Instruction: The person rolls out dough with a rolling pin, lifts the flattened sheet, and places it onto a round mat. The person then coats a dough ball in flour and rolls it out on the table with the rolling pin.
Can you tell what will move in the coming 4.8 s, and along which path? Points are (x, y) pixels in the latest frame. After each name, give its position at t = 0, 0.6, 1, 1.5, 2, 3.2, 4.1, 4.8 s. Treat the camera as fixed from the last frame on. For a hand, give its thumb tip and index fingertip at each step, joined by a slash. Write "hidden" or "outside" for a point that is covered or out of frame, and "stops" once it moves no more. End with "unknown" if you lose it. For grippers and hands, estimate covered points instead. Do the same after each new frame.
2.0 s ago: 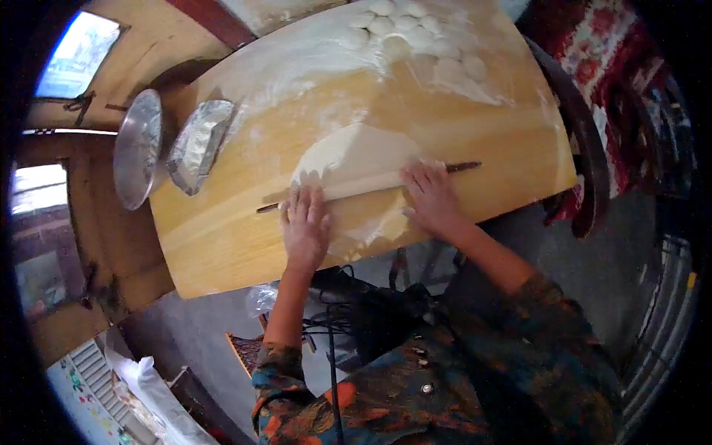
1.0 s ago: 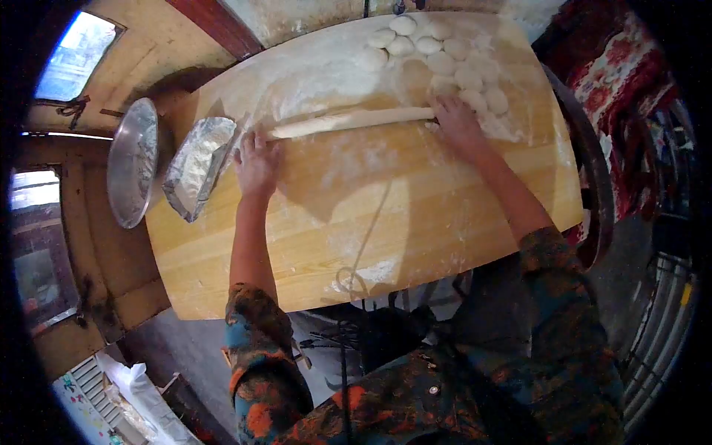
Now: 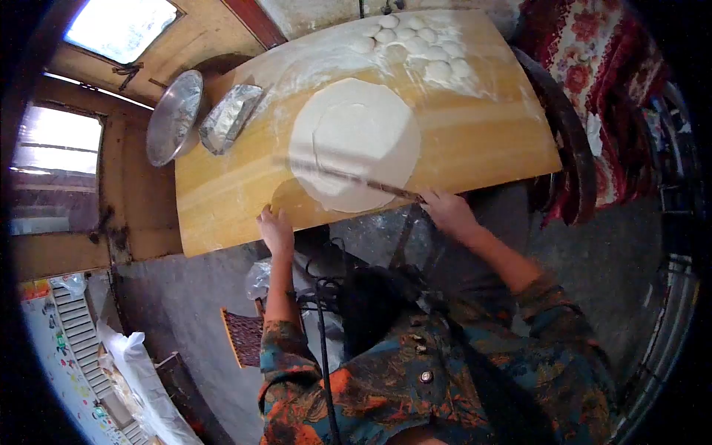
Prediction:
thin dark wooden rolling pin: (354, 178) (336, 168) (346, 159) (340, 145) (364, 132) (191, 188) (206, 223) (206, 235)
large round dough sheet: (355, 144) (357, 142) (364, 133) (355, 143) (366, 114) (188, 178) (207, 205) (210, 212)
left hand: (287, 211)/(276, 207) (313, 182)/(307, 183) (341, 171)/(326, 153) (321, 184)/(315, 184) (342, 147)/(323, 134) (258, 287)/(256, 283) (263, 269)/(263, 264) (266, 275)/(266, 270)
right hand: (426, 209)/(422, 193) (390, 223)/(380, 203) (401, 215)/(395, 194) (409, 204)/(393, 183) (424, 178)/(421, 167) (228, 187)/(224, 179) (244, 225)/(247, 216) (242, 239)/(245, 231)

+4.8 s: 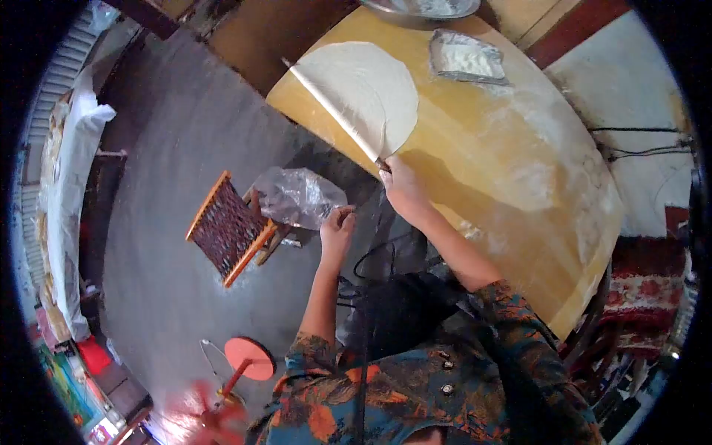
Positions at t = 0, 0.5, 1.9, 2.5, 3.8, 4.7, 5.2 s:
thin dark wooden rolling pin: (339, 117) (328, 128) (322, 154) (448, 200) (480, 138) (477, 138) (473, 141)
small dough ball: (574, 149) (574, 149) (574, 149) (574, 149) (583, 151) (536, 191) (538, 184)
left hand: (350, 216)/(352, 209) (347, 220)/(345, 213) (339, 221)/(338, 214) (451, 187)/(454, 190) (475, 151)/(474, 134) stops
right hand: (382, 170)/(387, 164) (374, 184)/(376, 164) (376, 195)/(364, 171) (484, 264)/(484, 240) (577, 155)/(579, 147) (539, 199)/(539, 181) (534, 181)/(546, 166)

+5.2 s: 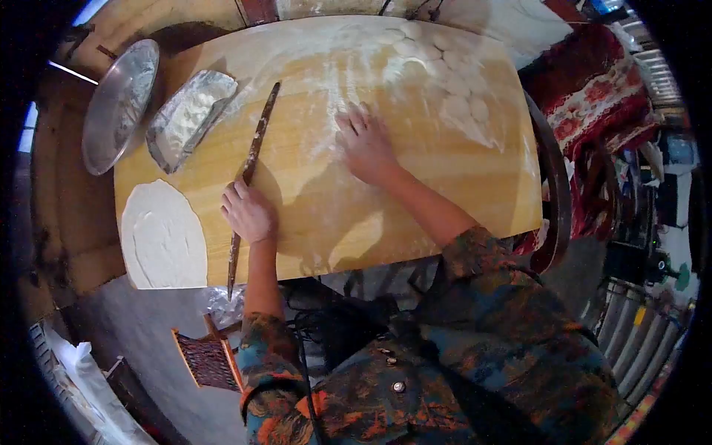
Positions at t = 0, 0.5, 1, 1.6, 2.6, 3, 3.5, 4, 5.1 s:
thin dark wooden rolling pin: (245, 187) (245, 186) (238, 207) (230, 222) (241, 206) (341, 181) (378, 148) stops
small dough ball: (356, 136) (358, 136) (352, 138) hidden (365, 157) (365, 157) (365, 157) (370, 153) (353, 154)
left hand: (251, 191)/(240, 179) (253, 194)/(239, 178) (259, 216)/(234, 197) (257, 215)/(229, 197) (255, 216)/(236, 198) (338, 193)/(341, 179) (336, 129)/(320, 104) (369, 126)/(364, 108) (343, 128)/(338, 117)
right hand: (339, 146)/(340, 116) (339, 138)/(344, 106) (338, 145)/(341, 117) (207, 126)/(198, 122) (383, 180)/(365, 168) (414, 178)/(407, 151) (409, 142)/(416, 115) (407, 141)/(411, 118) (393, 144)/(400, 120)

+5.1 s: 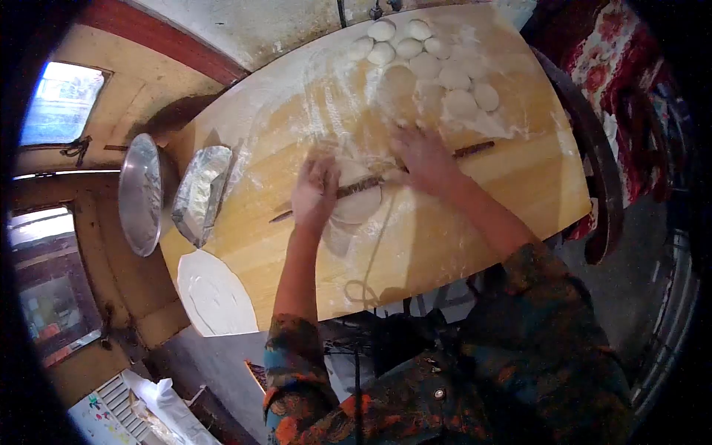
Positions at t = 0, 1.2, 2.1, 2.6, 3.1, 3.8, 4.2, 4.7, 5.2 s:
thin dark wooden rolling pin: (378, 180) (395, 223) (389, 201) (376, 198) (373, 190) (365, 199) (382, 228) (375, 227) (376, 233)
small dough ball: (354, 195) (356, 217) (347, 206) (343, 202) (339, 198) (330, 206) (339, 220) stops
left hand: (335, 172)/(328, 161) (313, 237)/(310, 231) (323, 214)/(315, 213) (295, 216)/(276, 198) (306, 205)/(302, 201) (290, 217)/(275, 201) (301, 246)/(298, 243) (314, 263)/(293, 245) (310, 238)/(303, 237)
right hand: (393, 172)/(394, 142) (405, 227)/(403, 195) (408, 200)/(399, 167) (383, 183)/(379, 148) (389, 194)/(383, 163) (376, 193)/(369, 159) (382, 223)/(379, 196) (391, 236)/(378, 202) (390, 230)/(387, 204)

